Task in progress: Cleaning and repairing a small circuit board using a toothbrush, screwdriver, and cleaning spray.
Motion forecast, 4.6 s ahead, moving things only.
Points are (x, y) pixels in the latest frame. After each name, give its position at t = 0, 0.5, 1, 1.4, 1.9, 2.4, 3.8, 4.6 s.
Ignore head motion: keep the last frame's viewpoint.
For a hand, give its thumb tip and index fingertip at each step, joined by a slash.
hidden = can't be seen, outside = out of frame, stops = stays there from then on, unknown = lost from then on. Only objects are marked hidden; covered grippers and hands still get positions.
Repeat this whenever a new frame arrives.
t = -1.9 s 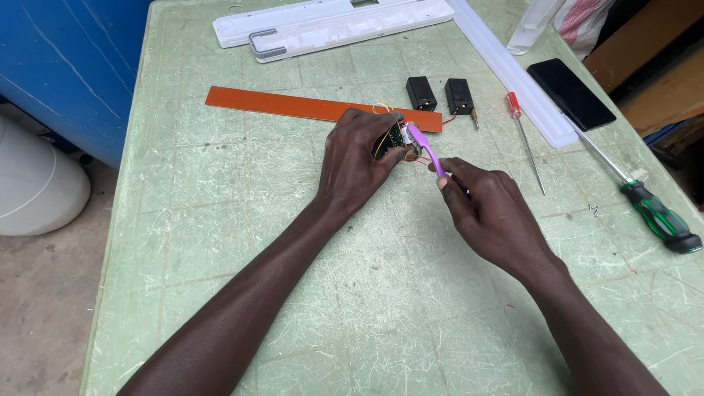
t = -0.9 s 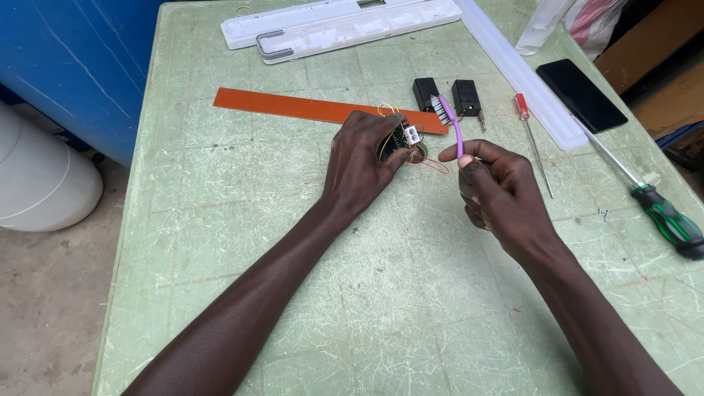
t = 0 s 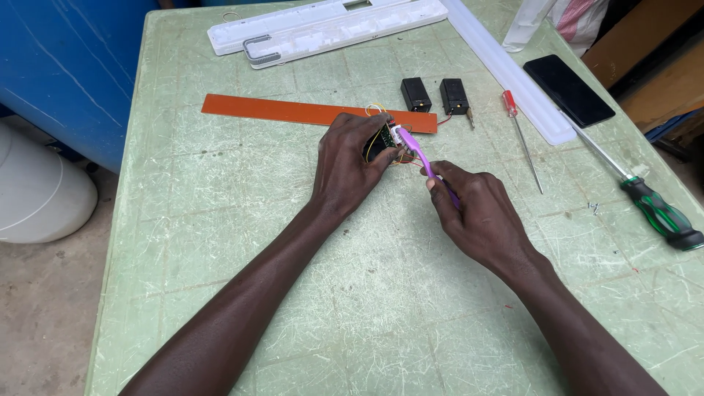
purple toothbrush: (426, 164) (454, 154) (439, 161) (437, 164) (429, 167) (421, 173) hidden (555, 173)
small translucent yellowish screwdriver: (470, 117) (470, 117) (470, 117) (470, 117) (470, 117) (470, 117) (495, 106) (411, 140)
right hand: (434, 181)/(424, 172) (462, 172)/(443, 169) (448, 181)/(433, 177) (446, 184)/(432, 179) (443, 189)/(429, 184) (434, 196)/(427, 187) (503, 123)/(506, 120) (433, 146)/(420, 142)

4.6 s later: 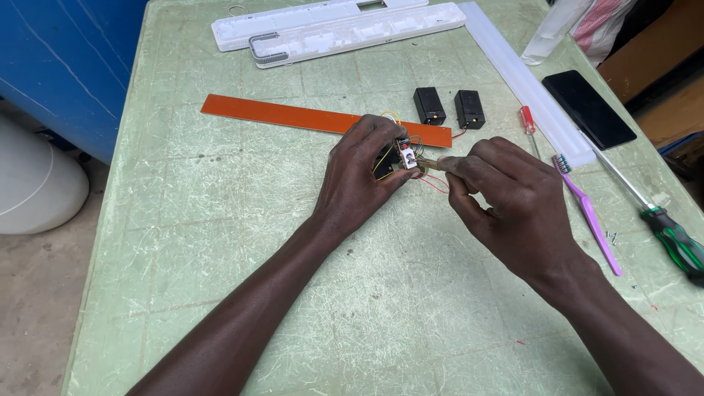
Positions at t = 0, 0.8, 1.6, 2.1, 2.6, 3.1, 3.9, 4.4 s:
small translucent yellowish screwdriver: (435, 165) (427, 166) (419, 169) (441, 159) (432, 175) (425, 181) (433, 185) (425, 184)
right hand: (454, 169)/(440, 164) (441, 167)/(439, 178) (427, 172)/(418, 164) (448, 159)/(442, 158) (435, 182)/(425, 171) (426, 188)/(422, 188) (436, 195)/(436, 190) (420, 190)/(423, 193)

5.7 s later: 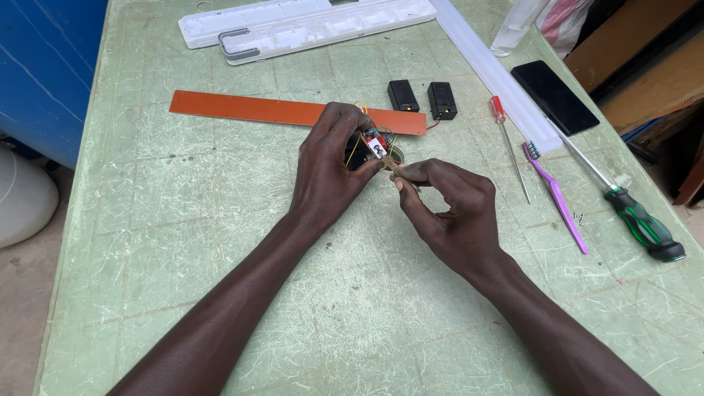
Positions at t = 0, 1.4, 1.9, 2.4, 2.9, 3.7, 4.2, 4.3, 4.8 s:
left hand: (385, 158)/(374, 128) (389, 155)/(369, 128) (386, 154)/(369, 126) (387, 149)/(361, 121) (387, 152)/(369, 121) (384, 156)/(371, 123) (379, 159)/(370, 126) (377, 158)/(370, 127) (373, 159)/(378, 127)
right hand: (401, 179)/(395, 177) (395, 179)/(396, 181) (387, 178)/(387, 181) (409, 183)/(400, 174) (404, 177)/(400, 181) (396, 174)/(398, 187) (392, 180)/(394, 192) (391, 184)/(391, 193) (413, 170)/(398, 174)

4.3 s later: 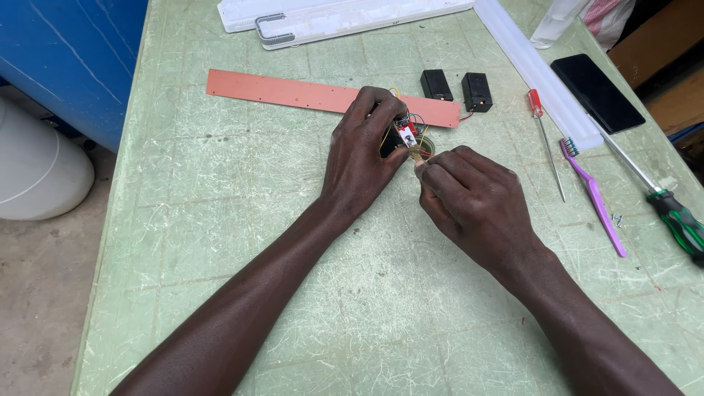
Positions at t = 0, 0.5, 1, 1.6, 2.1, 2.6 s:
small translucent yellowish screwdriver: (419, 161) (435, 164) (445, 152) (445, 152) (434, 155) (593, 164)
right hand: (425, 174)/(425, 183) (451, 160)/(435, 164) (459, 159)/(454, 161) (463, 161)/(458, 161) (440, 168)/(438, 176) (604, 172)/(599, 167)

